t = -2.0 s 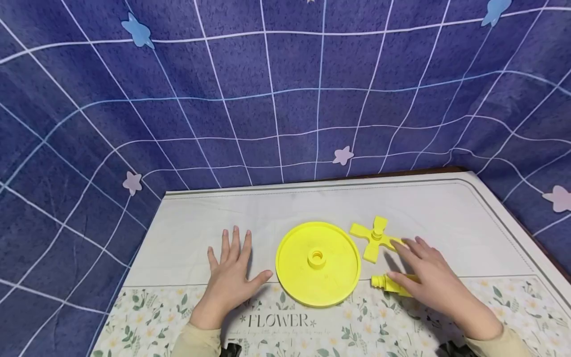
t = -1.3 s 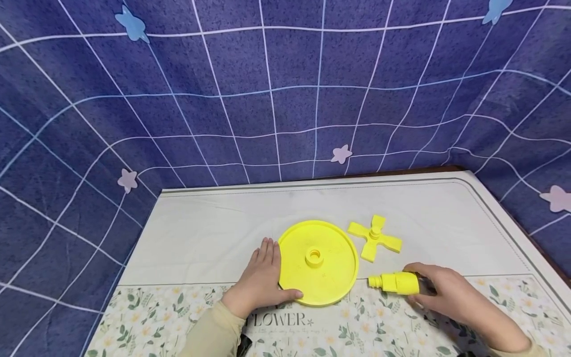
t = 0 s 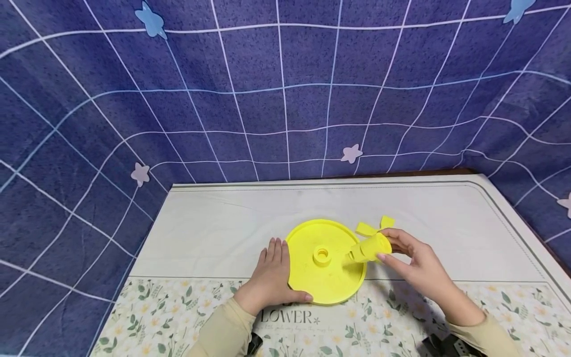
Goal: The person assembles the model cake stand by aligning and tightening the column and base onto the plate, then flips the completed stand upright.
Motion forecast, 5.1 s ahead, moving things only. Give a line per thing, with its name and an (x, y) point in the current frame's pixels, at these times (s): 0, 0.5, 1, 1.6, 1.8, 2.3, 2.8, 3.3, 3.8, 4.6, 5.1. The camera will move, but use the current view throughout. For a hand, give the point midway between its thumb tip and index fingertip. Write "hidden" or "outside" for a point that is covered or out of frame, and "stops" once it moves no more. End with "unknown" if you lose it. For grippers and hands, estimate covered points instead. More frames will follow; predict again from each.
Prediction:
yellow threaded column: (368, 250) (338, 245) (326, 247) (322, 248) stops
right hand: (371, 244) (340, 236) (322, 236) (317, 240) (317, 242) (316, 233) (313, 240) (314, 245) (313, 235) (311, 245) (311, 237)

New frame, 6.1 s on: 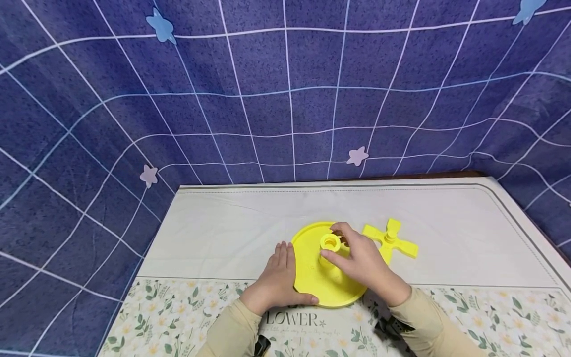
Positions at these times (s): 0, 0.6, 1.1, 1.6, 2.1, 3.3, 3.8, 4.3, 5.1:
right hand: (320, 240) (319, 241) (319, 245) (318, 239) (319, 245) (319, 243) (319, 243) (318, 242) (361, 224)

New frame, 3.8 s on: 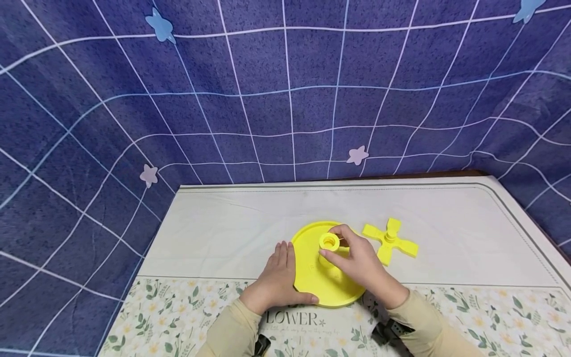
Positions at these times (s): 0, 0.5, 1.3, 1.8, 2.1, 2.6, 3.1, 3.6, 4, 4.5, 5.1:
yellow cross-shaped base: (390, 239) (390, 239) (390, 239) (389, 240) (390, 238) (391, 231) (372, 230) (335, 231) (327, 236) (322, 240) (327, 240)
right hand: (318, 243) (318, 242) (361, 224) (402, 251) (404, 246) (395, 224) (376, 219) (327, 232) (311, 252) (311, 240) (342, 219)

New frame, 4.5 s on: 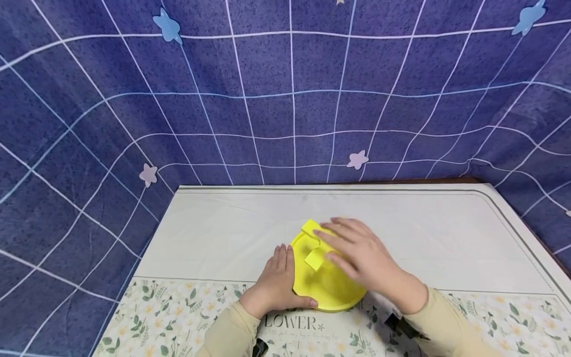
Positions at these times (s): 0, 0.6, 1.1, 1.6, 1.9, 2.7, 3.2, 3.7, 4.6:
right hand: (313, 243) (343, 223) (352, 247) (343, 263) (352, 243) (352, 242) (343, 261) (353, 236) (351, 246)

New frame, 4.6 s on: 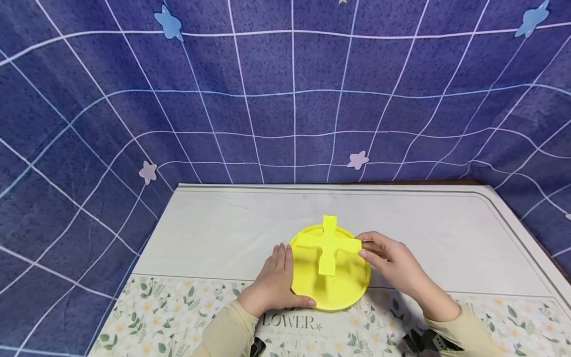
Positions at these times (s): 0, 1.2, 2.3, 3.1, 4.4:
right hand: (350, 246) (350, 231) (349, 255) (349, 255) unknown

